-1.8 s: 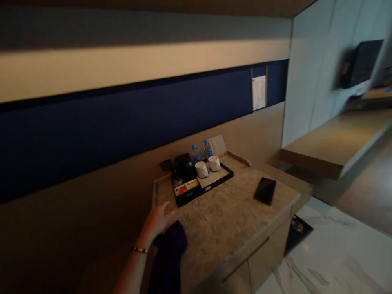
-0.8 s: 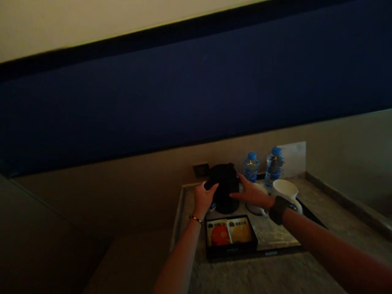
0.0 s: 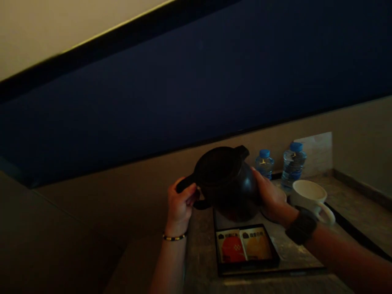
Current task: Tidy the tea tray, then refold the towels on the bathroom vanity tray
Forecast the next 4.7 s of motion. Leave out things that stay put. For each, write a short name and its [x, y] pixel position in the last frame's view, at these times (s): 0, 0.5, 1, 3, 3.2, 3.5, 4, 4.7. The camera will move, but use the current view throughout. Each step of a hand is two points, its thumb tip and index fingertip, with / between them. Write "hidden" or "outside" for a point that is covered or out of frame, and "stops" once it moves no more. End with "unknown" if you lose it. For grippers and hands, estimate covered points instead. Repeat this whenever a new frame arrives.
black electric kettle: [225, 184] [210, 175] [231, 187] stops
red tea packet: [232, 247] [232, 247] [232, 247] [232, 247] [232, 247] [232, 247] [230, 237] [216, 223]
left hand: [193, 182]/[186, 189] [191, 174]/[182, 185] [218, 185]/[213, 193] unknown
right hand: [250, 166]/[238, 174] [240, 228]/[232, 219] [246, 209]/[246, 201] [240, 211]/[249, 192] [246, 213]/[246, 197] [254, 240]/[247, 224] [264, 241]/[250, 228] [259, 245]/[258, 251]

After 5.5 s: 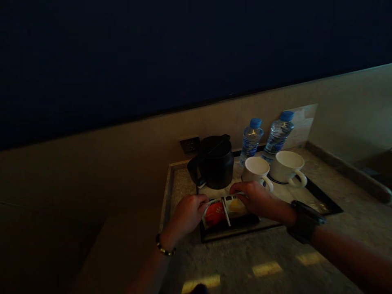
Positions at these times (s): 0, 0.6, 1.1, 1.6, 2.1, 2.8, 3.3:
red tea packet: [214, 212] [221, 218] stops
white mug: [256, 171] [256, 171] [262, 171] [271, 167] [262, 172] stops
wide white cup: [287, 167] [287, 167] [292, 166] [353, 162] [289, 163] [294, 164] [294, 164]
left hand: [206, 204]/[208, 214] [250, 180]/[242, 176] [271, 168]/[256, 157] [261, 145]/[257, 148] [270, 175]/[263, 159] [258, 139]/[264, 124] [266, 138]/[275, 114]
right hand: [238, 196]/[229, 198] [279, 168]/[273, 160] [285, 161]/[289, 153] [371, 144]/[332, 148] [279, 166]/[283, 151] [276, 131]/[291, 109] [296, 133]/[304, 120]

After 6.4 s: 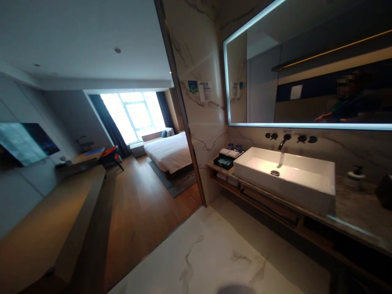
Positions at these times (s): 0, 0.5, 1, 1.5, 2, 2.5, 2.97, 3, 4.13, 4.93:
white hand towel: [225, 152] [225, 152] [225, 152] [225, 152] [225, 146] [229, 150] [229, 152] [229, 152] [227, 128] [226, 130]

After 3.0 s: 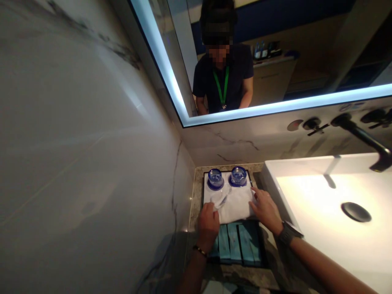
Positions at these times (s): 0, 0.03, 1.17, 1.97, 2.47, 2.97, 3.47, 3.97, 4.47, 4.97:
white hand towel: [232, 206] [231, 206] [219, 165] [229, 186] [229, 206] [230, 201] [230, 201] [230, 202] [230, 204] [219, 213]
left hand: [213, 214]/[215, 210] [208, 214]/[210, 210] [167, 155]/[167, 152] [167, 197]/[168, 193] [199, 214]/[202, 214] [206, 198]/[206, 198] [204, 188]/[207, 179] [200, 195]/[205, 192] [200, 203]/[205, 192] [196, 232]/[195, 229]
right hand: [252, 202]/[251, 191] [253, 202]/[251, 191] [258, 137]/[258, 137] [306, 189]/[291, 182] [262, 215]/[259, 214] [256, 195]/[256, 195] [252, 185]/[254, 182] [254, 186]/[252, 186] [256, 192]/[256, 185] [242, 188]/[242, 187]

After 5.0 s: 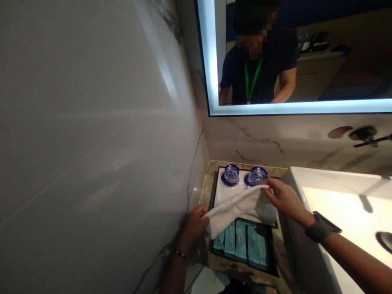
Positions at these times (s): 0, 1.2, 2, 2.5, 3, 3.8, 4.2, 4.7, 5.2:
white hand towel: [234, 208] [236, 204] [241, 195] [239, 195] [241, 215] stops
white hand towel: [265, 209] [265, 209] [265, 209] [257, 203] [260, 206] [259, 217] [248, 203] [250, 201] [253, 196]
left hand: [206, 221]/[206, 218] [226, 224]/[233, 211] [229, 191]/[229, 187] [224, 193]/[226, 185] [238, 202]/[241, 192] [253, 216]/[258, 218] [226, 186]/[233, 191] [230, 183]/[230, 183] [233, 190]/[234, 188]
right hand: [264, 188]/[262, 188] [236, 203]/[236, 215] [269, 207]/[267, 200] [268, 202]/[262, 190] [275, 215]/[262, 200] [272, 208]/[264, 189] [272, 205]/[265, 204] [270, 200]/[267, 203] [292, 188]/[278, 183]

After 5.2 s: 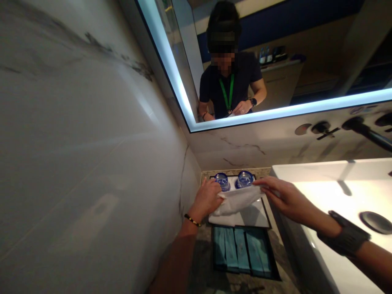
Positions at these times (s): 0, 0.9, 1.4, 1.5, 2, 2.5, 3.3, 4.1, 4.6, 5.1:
white hand towel: [236, 202] [248, 174] [252, 159] [246, 159] [243, 161] [242, 211] [241, 213] [241, 214] [243, 214] [242, 221]
left hand: [221, 199]/[222, 197] [195, 155]/[209, 163] [196, 157]/[200, 156] [189, 151]/[190, 149] [187, 143]/[184, 146] unknown
right hand: [264, 188]/[254, 186] [297, 113]/[290, 108] [298, 111]/[295, 107] [296, 112]/[292, 108] [289, 115]/[286, 112] [285, 209]/[279, 205] [277, 210]/[270, 212] [270, 202]/[264, 200] [261, 191]/[256, 190] [278, 229]/[270, 229]

